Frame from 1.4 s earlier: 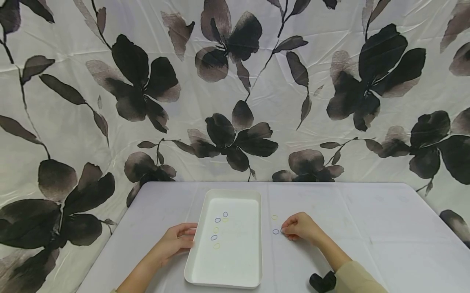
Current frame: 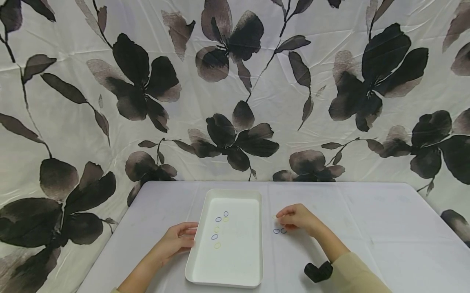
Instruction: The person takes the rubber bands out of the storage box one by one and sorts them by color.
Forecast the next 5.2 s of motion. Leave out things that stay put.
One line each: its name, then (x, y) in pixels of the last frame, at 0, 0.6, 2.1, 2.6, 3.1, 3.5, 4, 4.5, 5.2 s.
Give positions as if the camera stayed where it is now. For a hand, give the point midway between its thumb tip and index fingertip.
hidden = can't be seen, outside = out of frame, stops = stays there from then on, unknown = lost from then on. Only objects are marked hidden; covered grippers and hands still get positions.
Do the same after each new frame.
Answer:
right hand: (270, 218) (259, 212) (229, 221) (221, 229) (216, 237) (212, 241) (212, 243) (213, 244) (217, 238)

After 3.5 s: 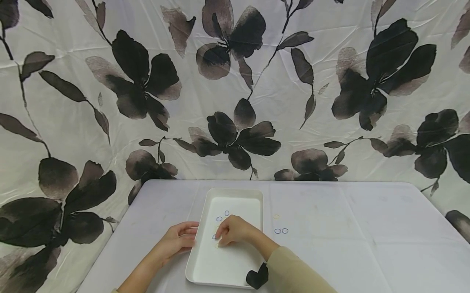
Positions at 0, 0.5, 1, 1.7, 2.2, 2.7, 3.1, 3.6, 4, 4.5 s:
yellow rubber band: (218, 246) (218, 246) (218, 246) (222, 243) (228, 237) (237, 228) (244, 223) (257, 218) (264, 215) (274, 213)
right hand: (213, 240) (213, 242) (214, 244) (218, 237) (223, 232) (232, 226) (238, 221) (250, 215) (258, 212) (267, 211)

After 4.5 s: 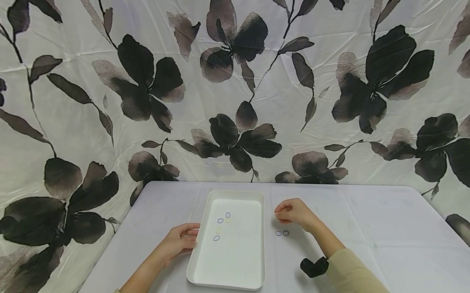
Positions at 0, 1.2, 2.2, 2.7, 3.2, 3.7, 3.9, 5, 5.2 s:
yellow rubber band: (275, 215) (284, 219) stops
right hand: (268, 213) (277, 217) (277, 216) (273, 208) (264, 205) (252, 205) (249, 206) (231, 214) (227, 217)

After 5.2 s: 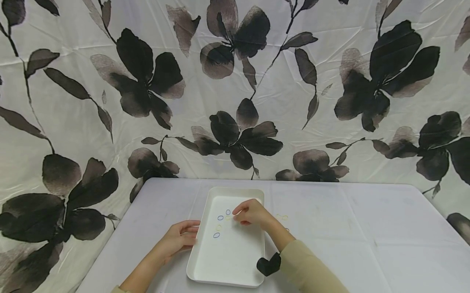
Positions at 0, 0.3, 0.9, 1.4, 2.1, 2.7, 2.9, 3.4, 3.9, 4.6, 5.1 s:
blue rubber band: (217, 235) (217, 235) (217, 235) (216, 236) (217, 237) (220, 235) (221, 232) (225, 228) (229, 224) (240, 219) (249, 219)
right hand: (227, 215) (223, 220) (215, 230) (211, 232) (214, 235) (218, 235) (219, 231) (220, 226) (224, 221) (234, 219) (243, 218)

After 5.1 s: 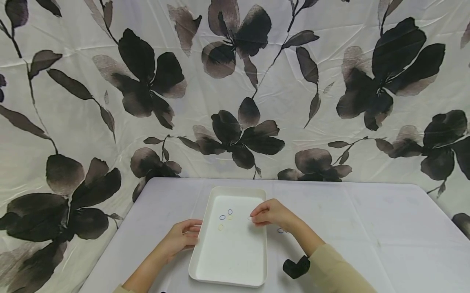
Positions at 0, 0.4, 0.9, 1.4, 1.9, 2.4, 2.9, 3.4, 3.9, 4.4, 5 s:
blue rubber band: (250, 218) (256, 220) (261, 220) (271, 223) (282, 225) (291, 229) (293, 231) stops
right hand: (244, 217) (250, 218) (255, 219) (265, 220) (276, 222) (283, 227) (286, 229) (287, 229) (288, 221) (277, 210) (264, 203)

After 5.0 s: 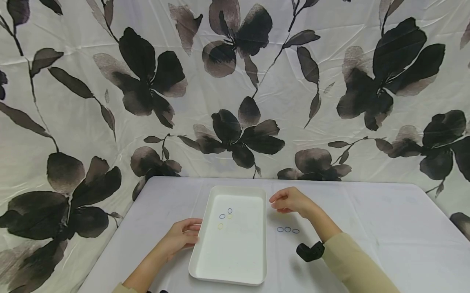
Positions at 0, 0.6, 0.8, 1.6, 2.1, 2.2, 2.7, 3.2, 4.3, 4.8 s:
right hand: (264, 202) (250, 204) (246, 205) (231, 214) (221, 221) (219, 222) (216, 224) (216, 226) (218, 222) (221, 221)

